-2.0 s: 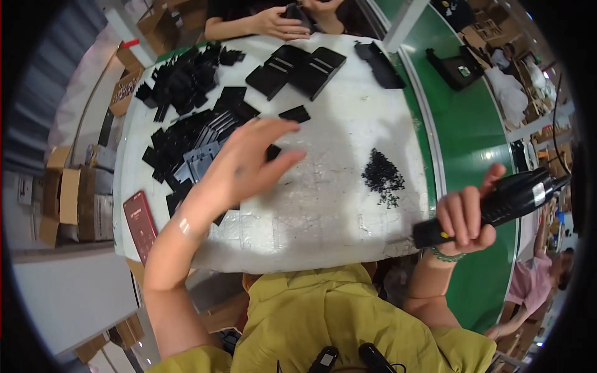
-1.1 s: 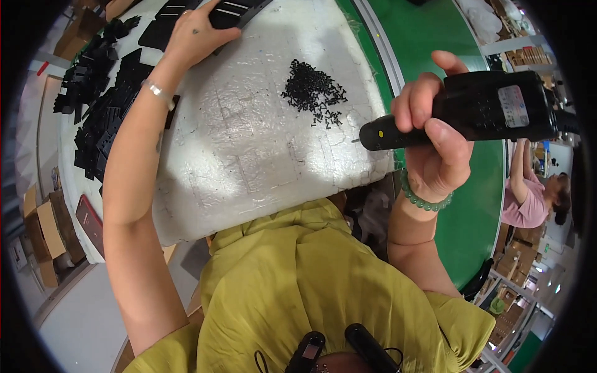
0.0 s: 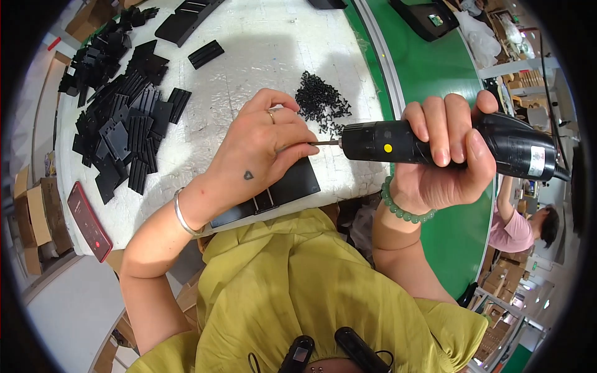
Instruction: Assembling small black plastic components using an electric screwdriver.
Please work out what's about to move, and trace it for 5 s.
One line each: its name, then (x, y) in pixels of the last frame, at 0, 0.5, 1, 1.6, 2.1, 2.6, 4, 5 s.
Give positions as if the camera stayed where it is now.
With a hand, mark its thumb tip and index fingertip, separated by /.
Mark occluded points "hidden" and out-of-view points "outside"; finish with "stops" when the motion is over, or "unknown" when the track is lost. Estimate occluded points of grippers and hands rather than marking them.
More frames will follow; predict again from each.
black electric screwdriver: (448, 144) (414, 229) (352, 222) (396, 178) (400, 167) (396, 193) (375, 216) (292, 214)
black plastic base with metal rods: (271, 195) (271, 195) (271, 195) (271, 195) (271, 195) (271, 195) (271, 178) (269, 188)
small black cover plate: hidden hidden hidden (121, 136) (128, 144) (188, 166) (263, 186) (264, 180)
left hand: (310, 150)/(310, 140) (304, 181)/(298, 172) (265, 176)/(256, 154) (130, 145)/(112, 129) (132, 136)/(117, 111) (187, 169)/(178, 142) (262, 185)/(269, 160) (271, 182)/(260, 162)
right hand: (476, 142)/(489, 95) (425, 281)/(480, 226) (368, 258)/(431, 192) (412, 190)/(441, 129) (418, 175)/(438, 122) (415, 208)/(447, 139) (394, 247)/(436, 186) (263, 213)/(277, 154)

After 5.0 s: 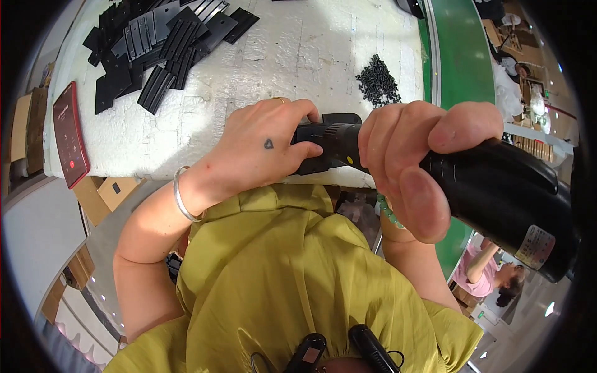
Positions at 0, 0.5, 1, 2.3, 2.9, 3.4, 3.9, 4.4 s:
black electric screwdriver: (448, 182) (446, 173) (505, 154) (496, 172) (492, 190) (499, 206) (501, 210) (490, 206)
black plastic base with metal rods: (315, 151) (316, 148) (295, 114) (240, 110) stops
small black cover plate: (307, 142) (311, 139) (275, 113) hidden hidden hidden hidden hidden
left hand: (315, 146)/(309, 121) (316, 142)/(312, 121) (279, 122)/(286, 90) (371, 117)/(373, 111) (372, 120)/(362, 113) (361, 128)/(362, 119) (342, 127)/(354, 119) (316, 124)/(328, 115)
right hand: (402, 172)/(451, 122) (378, 172)/(432, 135) (514, 144)/(531, 109) (510, 184)/(535, 160) (517, 222)/(534, 201) (525, 244)/(547, 216) (516, 260)/(550, 233) (501, 267)/(552, 222)

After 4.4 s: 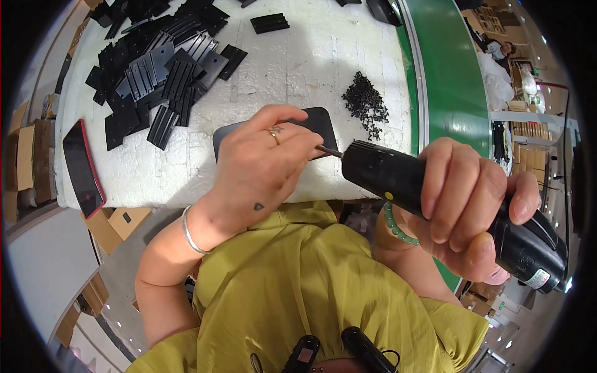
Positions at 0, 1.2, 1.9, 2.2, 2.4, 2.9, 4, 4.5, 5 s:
black electric screwdriver: (454, 203) (370, 207) (452, 185) (405, 130) (426, 146) (371, 144) (465, 162) (470, 163) (458, 141)
black plastic base with metal rods: (280, 129) (290, 143) (274, 106) (322, 112) (333, 162) (255, 98) (68, 90) stops
black plastic base with metal rods: outside outside outside outside outside outside outside outside (313, 161)
small black cover plate: hidden (280, 146) (256, 115) (308, 133) (291, 130) (250, 125) hidden hidden hidden
left hand: (307, 150)/(316, 141) (284, 152)/(270, 126) (273, 125)/(259, 92) (307, 152)/(291, 97) (221, 139)/(266, 141) (208, 163)/(205, 124) (271, 11)/outside (262, 2)/outside (274, 188)/(297, 136)
right hand: (475, 255)/(521, 207) (320, 222)/(368, 188) (481, 193)/(496, 137) (355, 162)/(381, 90) (378, 187)/(392, 113) (353, 159)/(360, 84) (457, 160)/(459, 120) (473, 158)/(483, 117) (451, 131)/(460, 103)

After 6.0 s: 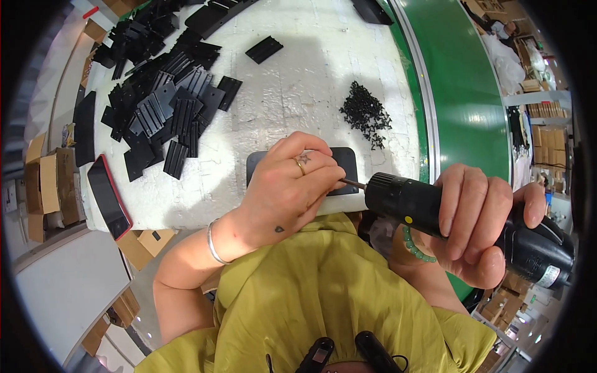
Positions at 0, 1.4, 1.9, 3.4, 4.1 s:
black electric screwdriver: (468, 222) (450, 198) (447, 197) (392, 198) (466, 130)
black plastic base with metal rods: (303, 168) (317, 175) (312, 178) (310, 183) (295, 160)
left hand: (330, 184)/(341, 172) (301, 180)/(305, 160) (299, 180)/(302, 154) (311, 183)/(306, 165) (326, 183)/(332, 146)
right hand: (480, 260)/(533, 208) (485, 218)/(513, 170) (479, 214)/(508, 159) (349, 215)/(381, 179) (457, 116)/(466, 99)

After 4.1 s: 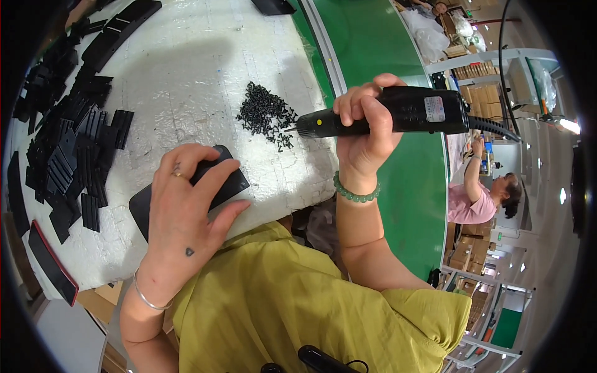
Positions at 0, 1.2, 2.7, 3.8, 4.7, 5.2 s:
black electric screwdriver: (384, 112) (424, 163) (208, 294) (277, 155) (266, 145) (281, 136)
black plastic base with metal rods: (194, 189) (160, 198) (196, 190) (175, 191) hidden hidden
left hand: (234, 203)/(229, 164) (276, 147)/(270, 135) (197, 194)/(177, 177) (155, 192)/(172, 153) unknown
right hand: (370, 98)/(381, 78) (450, 174)/(481, 126) (200, 311)/(213, 290) (228, 206)/(232, 121) (239, 142)/(243, 90) (271, 125)/(262, 78)

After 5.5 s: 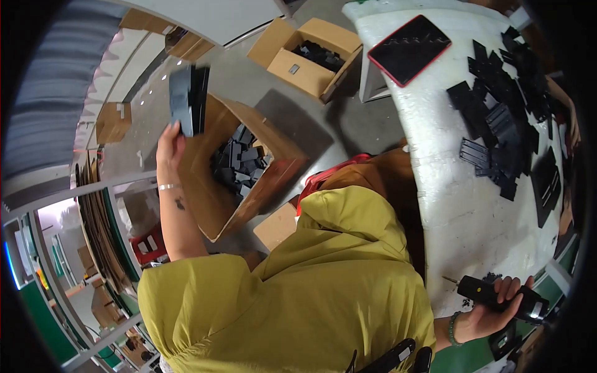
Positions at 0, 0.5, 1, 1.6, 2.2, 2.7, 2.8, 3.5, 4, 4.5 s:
black electric screwdriver: (504, 298) (500, 331) (463, 372) outside (468, 370) (469, 372) outside outside outside outside
black plastic base with metal rods: (545, 190) (545, 190) (539, 197) (487, 265) (456, 266) stops
left hand: (180, 115)/(181, 115) (318, 27)/(310, 12) (526, 194)/(548, 182) (479, 250)/(508, 255) (469, 291)/(487, 294) (466, 303)/(477, 305) (466, 303)/(474, 306) (478, 307)/(480, 307) (479, 304)/(482, 304) (474, 295)/(477, 296)
right hand: (518, 298)/(529, 276) (502, 326)/(518, 309) (470, 368)/(481, 359) (469, 372)/(478, 372) (478, 363)/(486, 364) outside/(485, 372) outside outside unknown

